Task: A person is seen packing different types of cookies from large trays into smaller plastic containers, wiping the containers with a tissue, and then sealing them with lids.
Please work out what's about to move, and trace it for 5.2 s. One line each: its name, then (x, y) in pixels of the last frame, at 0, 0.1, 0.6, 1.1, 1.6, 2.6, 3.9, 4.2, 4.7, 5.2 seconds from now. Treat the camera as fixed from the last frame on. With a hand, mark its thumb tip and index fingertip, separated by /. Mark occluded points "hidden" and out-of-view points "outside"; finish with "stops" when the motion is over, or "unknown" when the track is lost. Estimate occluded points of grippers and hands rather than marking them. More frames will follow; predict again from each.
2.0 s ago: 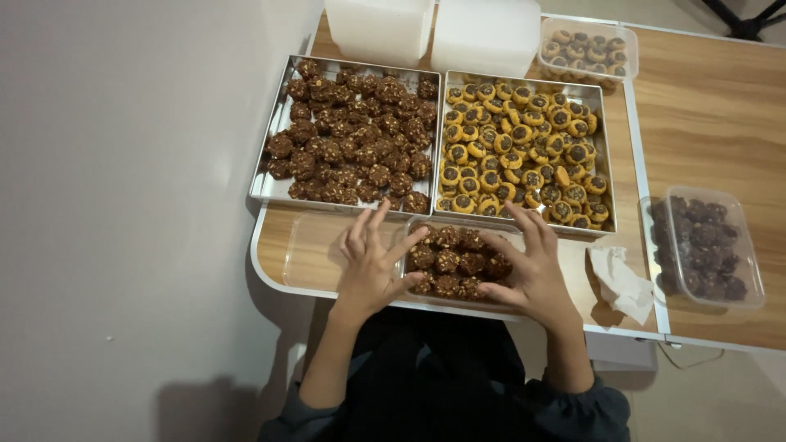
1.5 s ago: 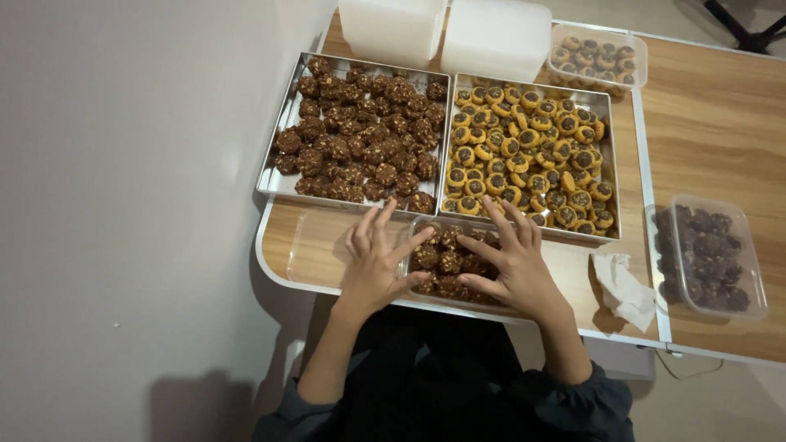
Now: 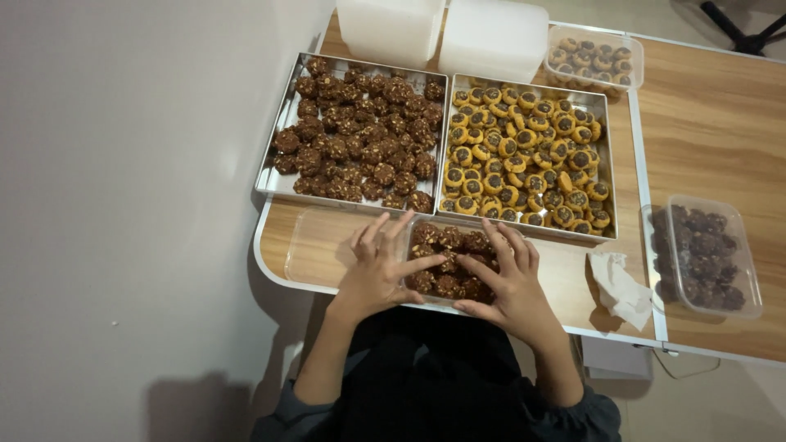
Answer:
clear plastic lid: (340, 248) (340, 248) (340, 248) (340, 248) (330, 299) (442, 251) (402, 228) (414, 249) (430, 235) (441, 247)
white tissue: (620, 287) (620, 287) (620, 287) (620, 287) (637, 289) (496, 230) (412, 294) (480, 222) (406, 249) (380, 273)
left hand: (429, 309)/(443, 256) (429, 314)/(443, 257) (400, 268)/(406, 251) (298, 279)/(271, 268) (262, 294)/(263, 285) (430, 314)/(405, 259) (388, 300)/(346, 263) (400, 311)/(373, 278) (391, 297)/(388, 262) (386, 307)/(361, 271)
right hand: (449, 307)/(458, 260) (449, 308)/(458, 261) (496, 281)/(502, 250) (553, 283)/(558, 266) (602, 296)/(640, 285) (509, 266)/(505, 225) (420, 329)/(399, 296) (475, 245)/(480, 220) (407, 287)/(403, 252) (376, 289)/(373, 269)

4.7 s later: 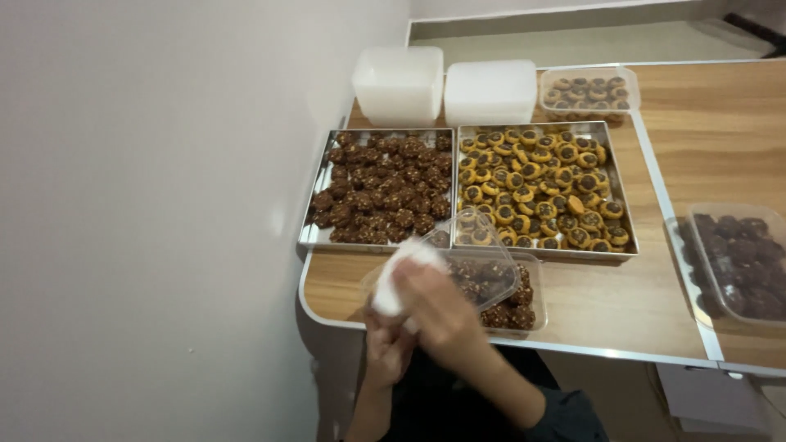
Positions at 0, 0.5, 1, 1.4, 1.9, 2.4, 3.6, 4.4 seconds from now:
clear plastic lid: (447, 270) (459, 281) (389, 263) (381, 260) (362, 306) (387, 331) (392, 354) (387, 291)
white tissue: (404, 276) (381, 298) (411, 277) (397, 300) (405, 340) (445, 323) (458, 359) (453, 336)
left hand: (412, 328)/(407, 297) (409, 340)/(384, 307) (378, 320)/(337, 290) (375, 323)/(337, 296) (363, 340)/(316, 313) (345, 321)/(344, 299) (366, 315)/(386, 306) (392, 320)/(374, 315)
right hand: (409, 309)/(399, 278) (379, 310)/(375, 294) (416, 303)/(407, 283) (407, 324)/(392, 306) (411, 355)/(409, 336) (439, 326)/(442, 313) (445, 361)/(442, 356) (449, 338)/(443, 330)

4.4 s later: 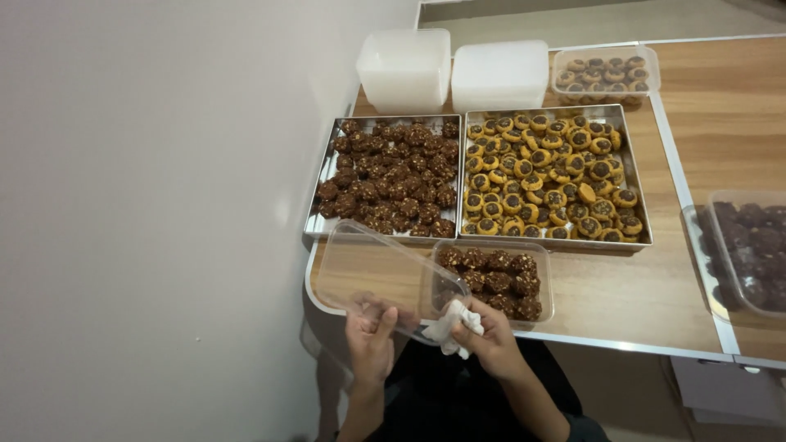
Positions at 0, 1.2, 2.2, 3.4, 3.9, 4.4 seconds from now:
clear plastic lid: (391, 280) (407, 326) (379, 296) (448, 300) (460, 298) (482, 281)
white tissue: (454, 327) (461, 324) (636, 284) stops
left hand: (394, 309)/(377, 303) (380, 340)/(381, 336) (372, 320)/(364, 318) (457, 336)/(448, 339) (466, 336)/(462, 342) (420, 298)/(416, 272)
right hand: (451, 328)/(446, 319) (455, 318)/(451, 316) (640, 271)/(676, 269) (475, 349)/(518, 278) (486, 352)/(527, 279) (514, 348)/(528, 245)

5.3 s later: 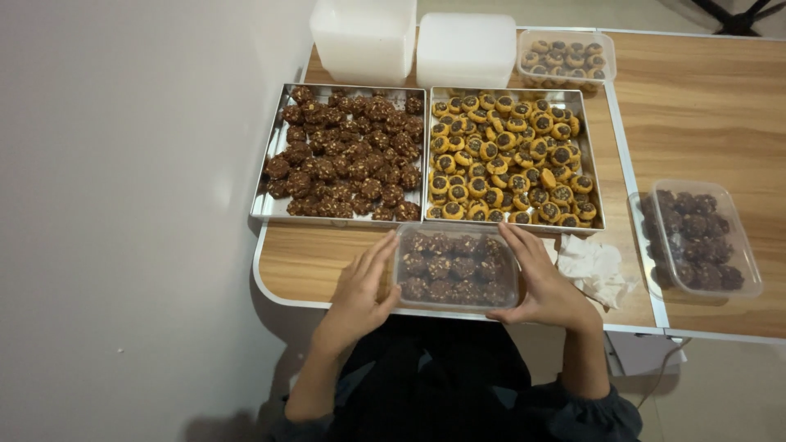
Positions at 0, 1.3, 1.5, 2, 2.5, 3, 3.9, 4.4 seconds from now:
left hand: (397, 288)/(400, 237) (396, 259)/(396, 234) (396, 251)/(402, 231) (400, 253)/(405, 232) (403, 254)/(420, 228) (426, 313)/(419, 229) (428, 326)/(430, 231) (428, 325)/(431, 230)

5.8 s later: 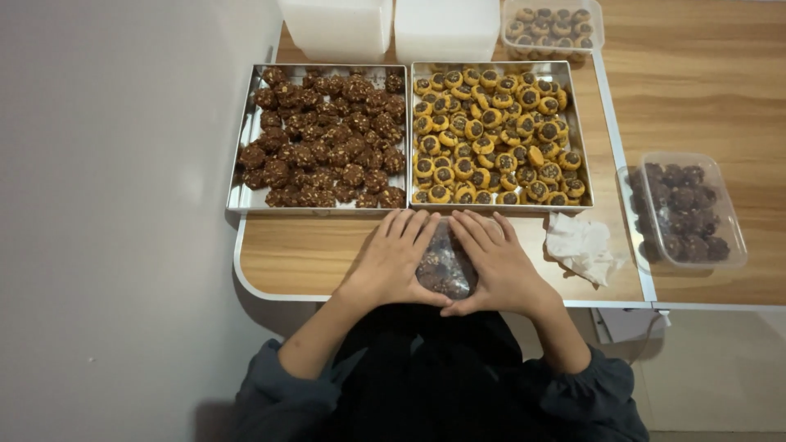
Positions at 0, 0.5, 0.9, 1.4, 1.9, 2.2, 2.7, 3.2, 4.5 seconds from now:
clear plastic container of chocolate nut cookies: (445, 258) (444, 259) (446, 259) (445, 259) (440, 258) (440, 258) (441, 258) (438, 255) (450, 277)
clear plastic lid: (445, 257) (444, 258) (446, 257) (445, 258) (439, 256) (440, 255) (441, 255) (438, 254) (451, 275)
left hand: (448, 309)/(438, 216) (447, 310)/(436, 214) (440, 313)/(437, 216) (437, 311)/(437, 217) (389, 258)/(377, 226) (381, 268)/(376, 231) (379, 266)/(382, 227) (408, 251)/(396, 215) (386, 278)/(386, 261)
right hand: (444, 320)/(450, 220) (440, 316)/(449, 221) (455, 319)/(452, 222) (458, 316)/(454, 227) (502, 277)/(519, 238) (499, 280)/(508, 248) (498, 276)/(503, 242) (469, 249)/(480, 213) (510, 283)/(508, 260)

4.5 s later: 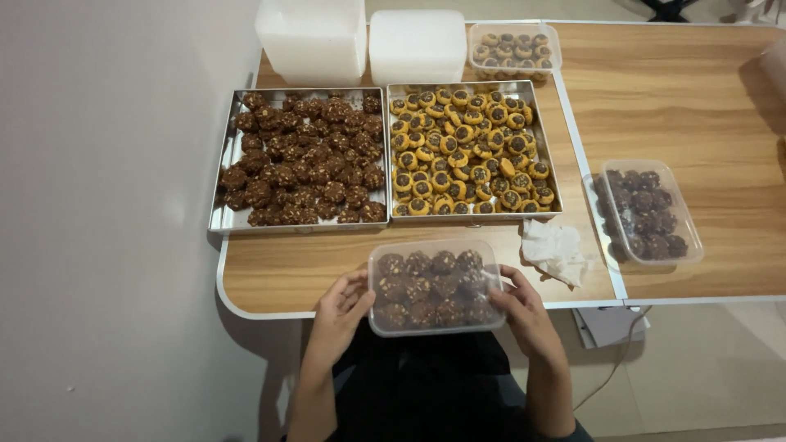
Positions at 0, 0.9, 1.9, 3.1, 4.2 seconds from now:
clear plastic container of chocolate nut cookies: (434, 289) (505, 276) (627, 105) (615, 118) (674, 109)
clear plastic lid: (435, 287) (506, 275) (631, 101) (617, 114) (678, 105)
left hand: (372, 293)/(370, 277) (478, 284)/(461, 236) (618, 115)/(611, 109) (601, 130)/(591, 106) (651, 150)/(648, 138)
right hand: (491, 291)/(488, 270) (561, 297)/(545, 290) (673, 131)/(675, 135) (651, 138)/(653, 139) (729, 136)/(721, 140)

